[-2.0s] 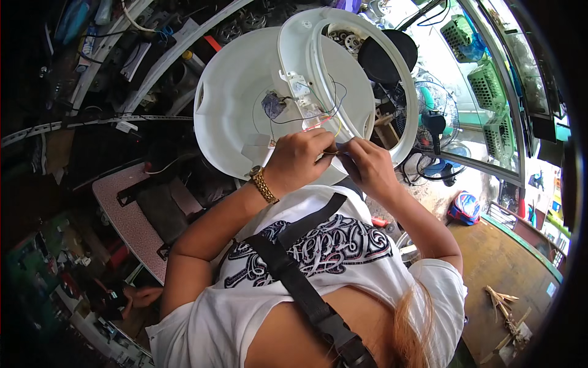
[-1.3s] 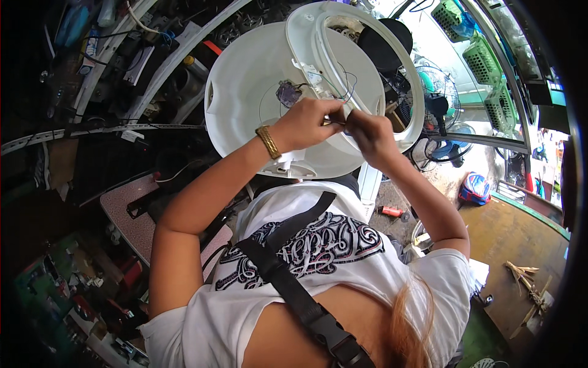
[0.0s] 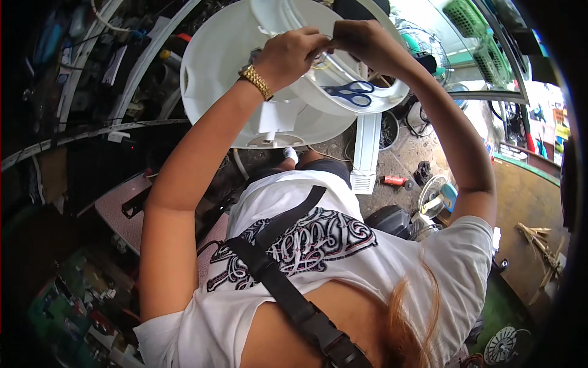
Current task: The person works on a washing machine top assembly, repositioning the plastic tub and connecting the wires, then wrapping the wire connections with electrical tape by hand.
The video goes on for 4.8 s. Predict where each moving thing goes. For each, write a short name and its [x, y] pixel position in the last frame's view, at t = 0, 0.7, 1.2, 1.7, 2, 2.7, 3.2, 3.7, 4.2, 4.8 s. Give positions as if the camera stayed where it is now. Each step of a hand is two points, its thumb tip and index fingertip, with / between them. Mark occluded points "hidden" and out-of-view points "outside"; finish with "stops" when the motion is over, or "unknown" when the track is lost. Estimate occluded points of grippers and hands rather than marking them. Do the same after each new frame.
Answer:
white washing machine tub: [257, 74] [257, 74] [257, 74] [257, 74] [263, 83] [258, 92] [258, 80] [277, 78] [290, 84] [344, 132]
white ring-shaped washer top frame: [331, 46] [331, 46] [331, 46] [331, 46] [331, 46] [331, 46] [331, 46] [290, 44] [280, 63] [280, 63]
bundle of colored wires: [322, 53] [334, 66] [320, 63] [308, 79] [308, 65] stops
left hand: [325, 48]/[325, 44] [347, 67]/[348, 74] [325, 82]/[323, 90] [315, 124]/[322, 121] [296, 125]/[301, 122] [255, 141]/[255, 138] [282, 143]/[283, 139] [256, 127]/[264, 121] [209, 107]/[206, 106] [286, 145]/[276, 131]
right hand: [330, 44]/[336, 39] [350, 60]/[353, 52] [333, 82]/[339, 79] [381, 109]/[392, 101] [397, 128]/[397, 130] [320, 85]/[320, 83] [399, 111]/[386, 98] [374, 86]/[380, 82] [371, 96]/[381, 85] [418, 170]/[422, 168]

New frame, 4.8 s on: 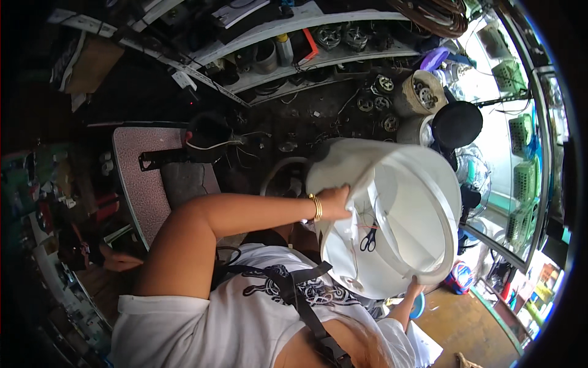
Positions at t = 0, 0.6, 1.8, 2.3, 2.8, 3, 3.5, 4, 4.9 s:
white washing machine tub: [381, 216] [400, 234] [389, 237] [387, 238] [384, 240] [390, 234] [400, 235] [386, 202] [376, 205]
white ring-shaped washer top frame: [404, 213] [436, 269] hidden hidden hidden hidden [378, 143] stops
bundle of colored wires: [369, 224] hidden hidden hidden hidden hidden hidden [366, 220] [350, 166]
roll of black electrical tape: hidden hidden hidden hidden hidden [348, 120] [383, 183] hidden hidden
left hand: [348, 214]/[344, 194] [382, 274]/[391, 251] [334, 115]/[336, 113] [343, 129]/[344, 127] [338, 132]/[344, 127] [340, 130]/[344, 124] [395, 184]/[373, 169] [333, 157]/[330, 137] [322, 162]/[313, 150]
right hand: [414, 276]/[418, 276] [424, 271]/[438, 269] [430, 309]/[427, 313] unknown

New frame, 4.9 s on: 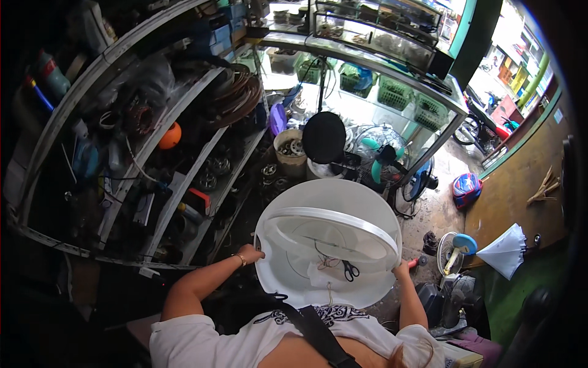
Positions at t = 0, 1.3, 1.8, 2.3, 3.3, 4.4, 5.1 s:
white washing machine tub: [327, 244] [277, 224] stops
roll of black electrical tape: hidden hidden hidden [267, 248] [251, 258] [283, 236] [292, 227]
left hand: [265, 256]/[257, 255] [288, 302]/[292, 302] outside [267, 259]/[261, 240] [252, 249]/[256, 251] [270, 235]/[276, 232] [287, 238]/[286, 227]
right hand: [392, 266]/[392, 262] [434, 322]/[431, 328] [329, 286]/[320, 287] [296, 246]/[289, 240] [264, 267]/[263, 253] [289, 240]/[288, 239] [302, 224]/[299, 230]

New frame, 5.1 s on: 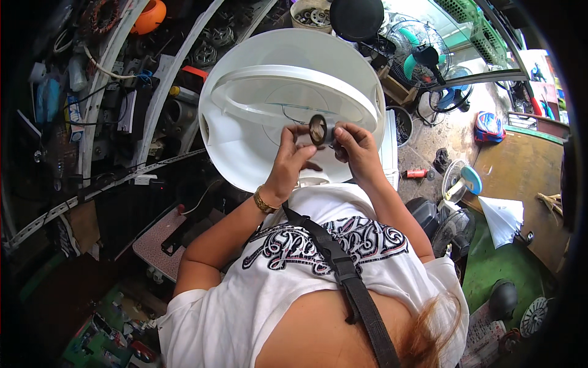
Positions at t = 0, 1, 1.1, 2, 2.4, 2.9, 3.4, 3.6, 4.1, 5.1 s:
roll of black electrical tape: [321, 131] [323, 150] [322, 147] [312, 146] [305, 150] [290, 156] [284, 168] [283, 170] [276, 173] [305, 157]
left hand: [313, 147]/[310, 128] [317, 153]/[312, 159] [319, 154]/[313, 157] [331, 162]/[315, 153] [324, 165]/[311, 159] [310, 169]/[295, 168] [303, 184]/[288, 176] [302, 187]/[288, 178] [292, 186]/[281, 180] [300, 156]/[300, 154]
right hand: [335, 130]/[329, 136] [336, 155]/[334, 141] [336, 156]/[335, 141] [329, 155]/[332, 148] [323, 160]/[325, 154] [308, 168]/[311, 160] [302, 175]/[303, 170] [299, 178]/[300, 173] [295, 178]/[298, 172] [310, 167]/[317, 152]

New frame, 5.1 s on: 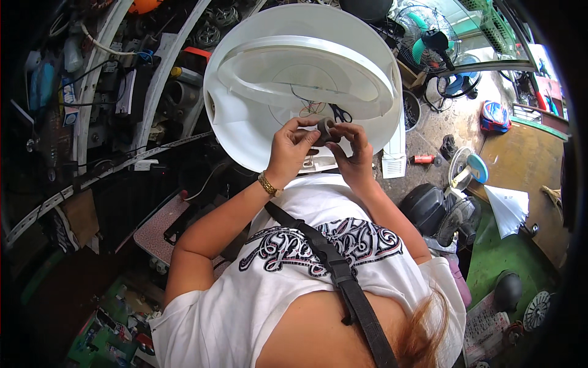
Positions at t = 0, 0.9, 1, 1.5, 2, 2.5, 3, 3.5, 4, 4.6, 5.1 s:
white ring-shaped washer top frame: [306, 72] [306, 72] [306, 72] [300, 66] [309, 54] [343, 70] [342, 76] [339, 81] [341, 76] [345, 63] [347, 55]
bundle of colored wires: [311, 107] [311, 107] [311, 107] [311, 109] [313, 107] [295, 118] [308, 113] [315, 105] [315, 105] [325, 83] [327, 76]
roll of black electrical tape: [323, 132] [355, 106] [365, 99] [368, 47] outside hidden hidden hidden hidden [435, 49] [415, 46]
left hand: [318, 130]/[318, 129] [314, 114]/[307, 113] [315, 130]/[308, 130] [310, 136]/[313, 137] [283, 150]/[292, 147] [265, 234]/[264, 230] [247, 197]/[249, 197] [284, 161]/[281, 149] [328, 158]/[317, 151] [331, 119]/[331, 111] [356, 84]/[356, 82]
right hand: [328, 143]/[337, 126] [348, 111]/[352, 94] [355, 112]/[362, 87] [352, 66]/[355, 52] outside [436, 61]/[429, 65] [419, 66]/[428, 69] [411, 61]/[415, 61] [415, 56]/[418, 59] [423, 49]/[436, 41] [404, 59]/[403, 48]

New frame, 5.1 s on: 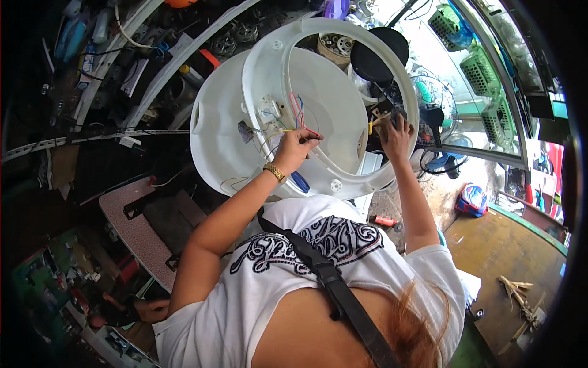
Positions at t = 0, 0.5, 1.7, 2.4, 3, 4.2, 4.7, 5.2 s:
white ring-shaped washer top frame: [329, 109] [323, 101] [308, 105] [267, 92] [239, 85] [207, 89] stops
bundle of colored wires: [299, 124] [300, 127] [305, 136] [261, 116] [216, 105] [196, 127] [197, 129] [201, 124]
roll of black electrical tape: [398, 118] [363, 126] [352, 127] [319, 95] [250, 96] [245, 126] [241, 126] [239, 138]
left hand: [318, 140]/[320, 138] [339, 149]/[339, 146] [260, 131]/[252, 136] [190, 133]/[192, 138] [167, 96]/[165, 100] [221, 137]/[225, 134] [223, 140]/[228, 140] [221, 133]/[224, 132]
right hand: [383, 127]/[386, 116] [350, 145]/[350, 135] [342, 142]/[345, 139] [308, 105]/[312, 105] [238, 110]/[243, 107] [229, 137]/[234, 131] [227, 139]/[232, 136] [235, 144]/[240, 134]

